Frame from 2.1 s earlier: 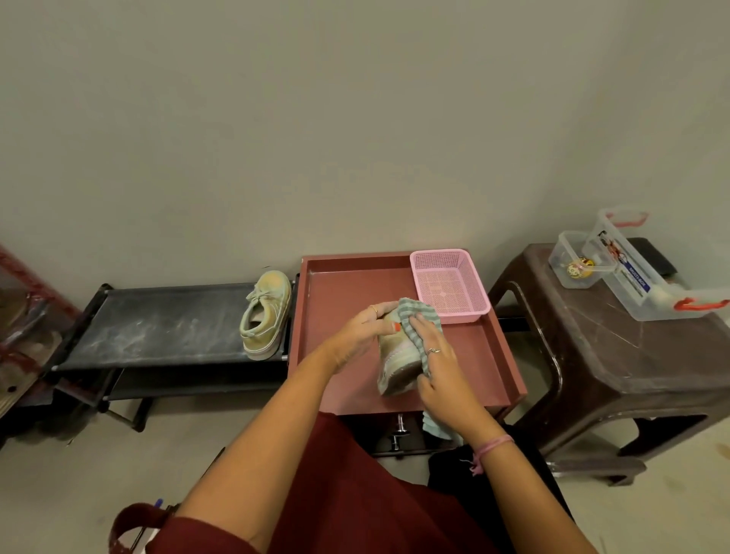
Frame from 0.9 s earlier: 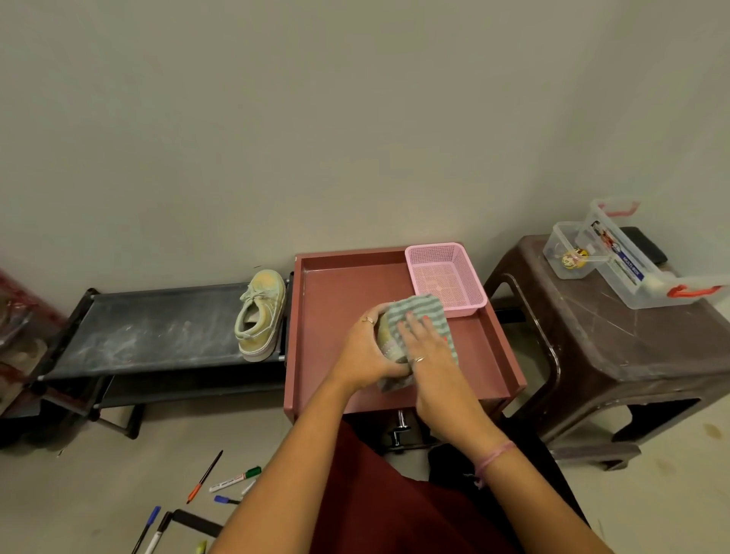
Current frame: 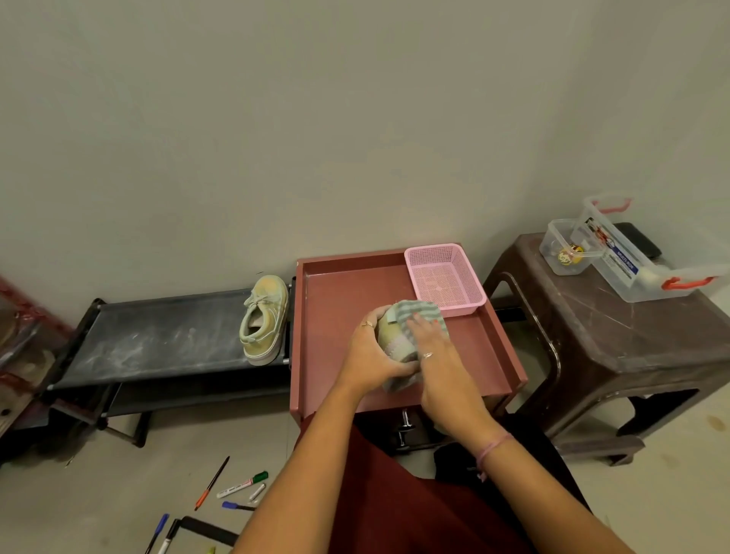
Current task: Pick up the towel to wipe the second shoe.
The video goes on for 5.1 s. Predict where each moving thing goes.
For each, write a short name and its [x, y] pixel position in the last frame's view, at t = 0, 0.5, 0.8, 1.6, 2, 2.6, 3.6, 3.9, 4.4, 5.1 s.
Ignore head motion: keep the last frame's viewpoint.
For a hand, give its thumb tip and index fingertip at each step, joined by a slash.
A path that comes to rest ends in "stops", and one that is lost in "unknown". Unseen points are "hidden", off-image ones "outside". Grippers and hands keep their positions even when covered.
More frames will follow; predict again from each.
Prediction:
pale yellow-green sneaker: [395, 345] [386, 349] [392, 344] [389, 344] [374, 349] [367, 357] [358, 359] [358, 361] [353, 370] [351, 371]
green striped towel: [417, 319] [417, 322] [404, 310] [413, 314] [394, 318] [385, 338] [397, 350] [387, 350] [370, 342] [366, 350]
left hand: [420, 370]/[395, 313] [407, 366]/[396, 323] [411, 364]/[389, 318] [413, 366]/[387, 313] [391, 370]/[373, 319] [377, 393]/[352, 329] [371, 397]/[346, 337] [370, 398]/[347, 337] [359, 410]/[344, 346] [349, 411]/[326, 343]
right hand: [424, 366]/[404, 316] [403, 370]/[382, 326] [405, 361]/[392, 302] [422, 372]/[397, 320] [392, 371]/[367, 320] [405, 381]/[376, 322] [404, 396]/[390, 342] [395, 394]/[379, 339] [376, 375]/[358, 328] [388, 411]/[363, 353]

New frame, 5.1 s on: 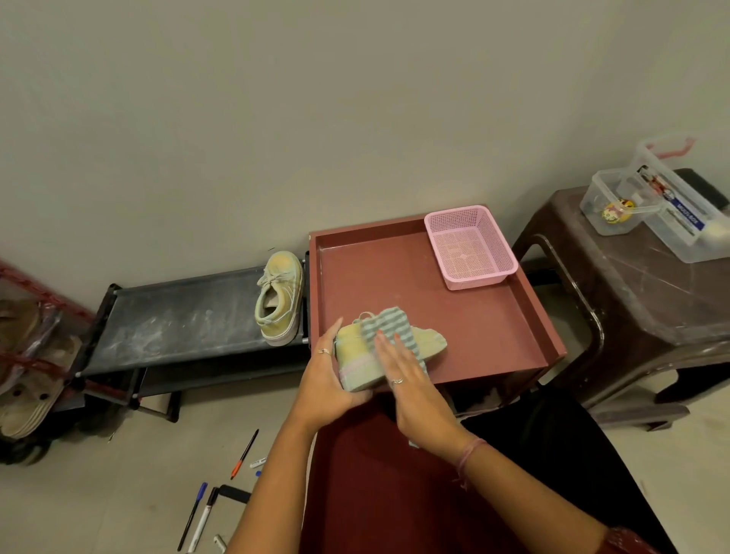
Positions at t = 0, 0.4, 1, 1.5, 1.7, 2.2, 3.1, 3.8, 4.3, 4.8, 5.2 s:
pale yellow-green sneaker: [374, 354] [374, 352] [379, 356] [383, 356] [390, 355] [386, 354] [406, 341] [388, 346] [388, 341] [385, 335] [377, 323]
green striped towel: [390, 331] [431, 323] [421, 330] [408, 327] [432, 317] [439, 322] [371, 332] [481, 316] [443, 320] [436, 311] [424, 305]
left hand: [375, 397]/[346, 325] [373, 392]/[348, 333] [373, 393]/[357, 335] [373, 391]/[355, 335] [375, 391]/[356, 337] [373, 391]/[351, 336] [371, 386]/[347, 329] [369, 385]/[351, 329] [366, 379]/[353, 323] [363, 370]/[350, 314] [347, 362]/[336, 288]
right hand: [417, 394]/[387, 335] [437, 363]/[422, 310] [435, 367]/[407, 321] [415, 380]/[396, 326] [456, 352]/[426, 313] [448, 358]/[441, 315] [393, 384]/[373, 329] [488, 331]/[484, 311] [459, 355]/[441, 307] [449, 352]/[433, 305] [443, 341]/[424, 300]

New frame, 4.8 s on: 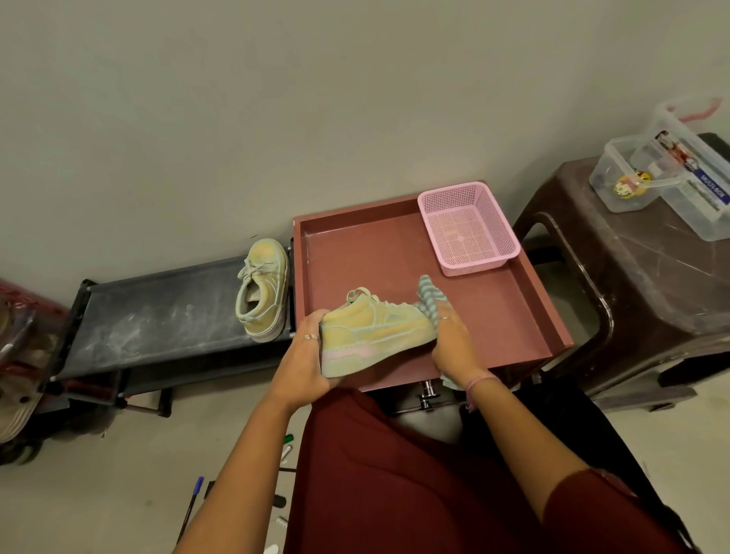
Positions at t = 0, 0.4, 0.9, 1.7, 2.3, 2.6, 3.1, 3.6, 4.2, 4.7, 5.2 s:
pale yellow-green sneaker: [374, 332] [366, 318] [352, 326] [383, 327] [376, 332] [374, 347] [365, 340] [379, 347] [381, 346] [381, 348] [374, 340]
green striped towel: [431, 302] [418, 296] [384, 304] [433, 307] [424, 339] [430, 369] [408, 346] [419, 321] [418, 324] [432, 341] [415, 378]
left hand: [352, 371]/[336, 310] [334, 362]/[320, 281] [350, 356]/[326, 300] [350, 363]/[341, 307] [344, 345]/[344, 286] [368, 361]/[333, 312] [376, 343]/[342, 315] [379, 343]/[344, 315] stops
right hand: [446, 345]/[427, 295] [438, 335]/[417, 290] [385, 351]/[377, 318] [447, 331]/[425, 301] [442, 373]/[426, 328] [445, 386]/[429, 346] [420, 377]/[395, 350] [435, 350]/[410, 331] [435, 344]/[410, 323] [455, 341]/[433, 330] [441, 423]/[407, 397]

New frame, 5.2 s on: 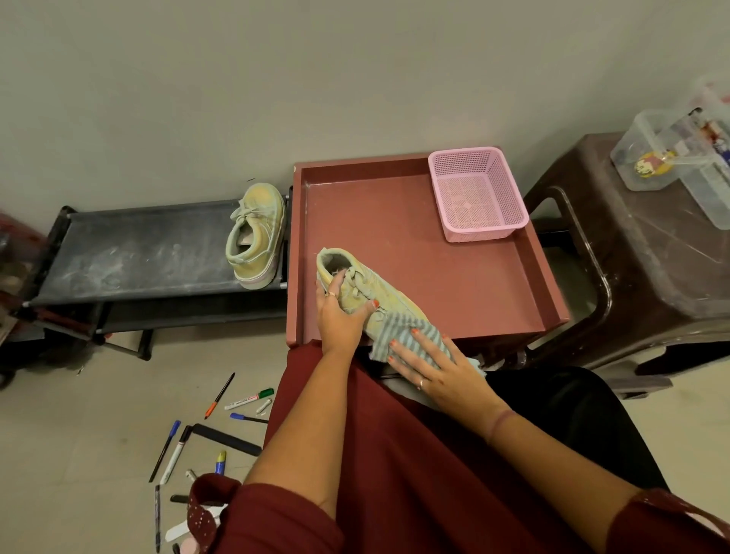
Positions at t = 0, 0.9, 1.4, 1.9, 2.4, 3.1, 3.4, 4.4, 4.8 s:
pale yellow-green sneaker: [368, 296] [368, 302] [368, 302] [379, 306] [377, 302] [379, 304] [388, 308] [392, 303] [388, 296]
green striped towel: [406, 338] [408, 304] [406, 302] [431, 337] [402, 276] [403, 282] [446, 307] [412, 282] [437, 344]
left hand: [376, 302]/[345, 270] [376, 304]/[347, 270] [374, 305]/[347, 274] [377, 303]/[358, 277] [381, 301]/[363, 275] [379, 300]/[364, 275] [382, 299]/[366, 274] [404, 324]/[363, 295] [398, 320]/[364, 293]
right hand: [427, 384]/[396, 356] [431, 344]/[409, 295] [428, 332]/[398, 294] [461, 361]/[422, 327] [412, 320]/[390, 288] [422, 322]/[387, 291] [472, 308]/[441, 273] [421, 302]/[403, 276] [465, 392]/[430, 348]

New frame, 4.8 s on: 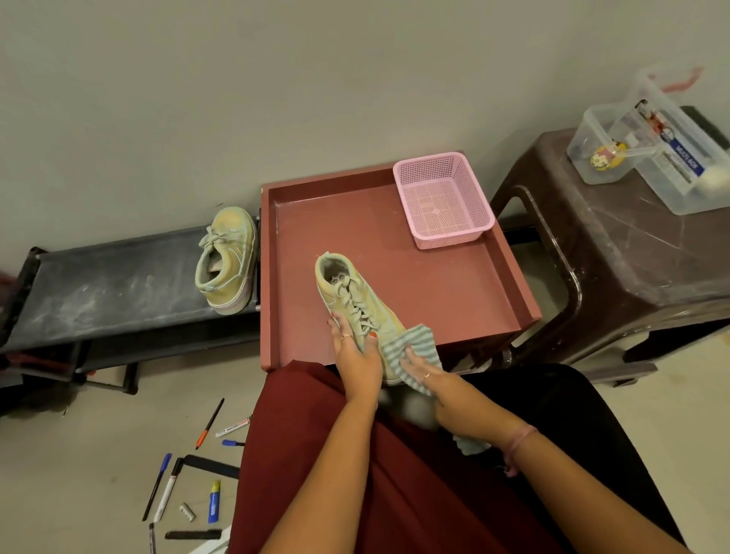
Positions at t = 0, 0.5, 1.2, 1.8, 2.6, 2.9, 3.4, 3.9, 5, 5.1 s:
pale yellow-green sneaker: [360, 311] [365, 301] [358, 323] [339, 297] [340, 311] [347, 302] [353, 301] [349, 299] [346, 294] [351, 291]
green striped towel: [413, 354] [478, 350] [383, 282] [350, 292] [366, 279] [382, 249] [398, 258] [396, 264] [386, 260] [391, 255]
left hand: [372, 333]/[336, 310] [435, 336]/[352, 329] [364, 376]/[346, 333] [329, 337]/[309, 310] [345, 351]/[335, 323] [347, 351]/[337, 320] [346, 352]/[336, 323] [343, 346]/[335, 321] [340, 329]/[334, 308] [346, 331]/[337, 310]
right hand: [443, 400]/[406, 359] [486, 362]/[465, 314] [418, 328]/[371, 289] [376, 347]/[335, 300] [380, 331]/[348, 286] [399, 279]/[367, 242] [419, 303]/[388, 252] [419, 307]/[390, 258] [393, 285]/[376, 264] [409, 277]/[390, 253]

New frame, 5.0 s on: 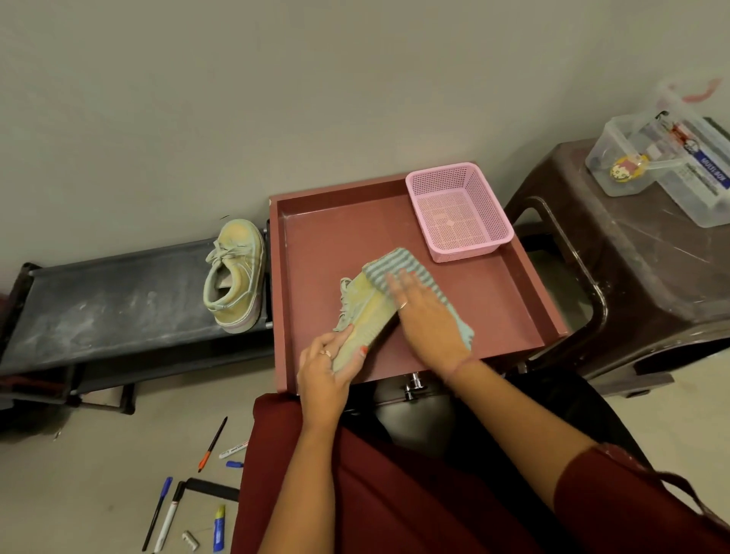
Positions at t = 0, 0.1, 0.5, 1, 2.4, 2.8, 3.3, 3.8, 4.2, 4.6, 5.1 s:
pale yellow-green sneaker: [367, 312] [371, 309] [392, 321] [358, 343] [416, 330] [405, 331] [391, 333] [372, 344] [373, 331] [374, 319] [372, 309]
green striped towel: [406, 275] [410, 270] [449, 312] [456, 333] [495, 329] [403, 320] [412, 289] [383, 291] [373, 279] [419, 303] [390, 262]
left hand: [363, 351]/[354, 327] [369, 352]/[356, 328] [382, 368]/[350, 313] [414, 362]/[409, 284] [420, 382]/[401, 300] [400, 354]/[403, 323] [414, 392]/[373, 305] [402, 393]/[363, 303] [387, 378]/[362, 305] [387, 368]/[350, 291] [388, 350]/[360, 277]
right hand: [415, 302]/[394, 279] [429, 292]/[408, 268] [454, 332]/[436, 288] [468, 347]/[444, 321] [516, 326]/[479, 288] [407, 382]/[387, 339] [452, 340]/[416, 291] [419, 356]/[378, 301] [415, 338]/[361, 292] [432, 328]/[392, 286] [429, 313]/[387, 265]

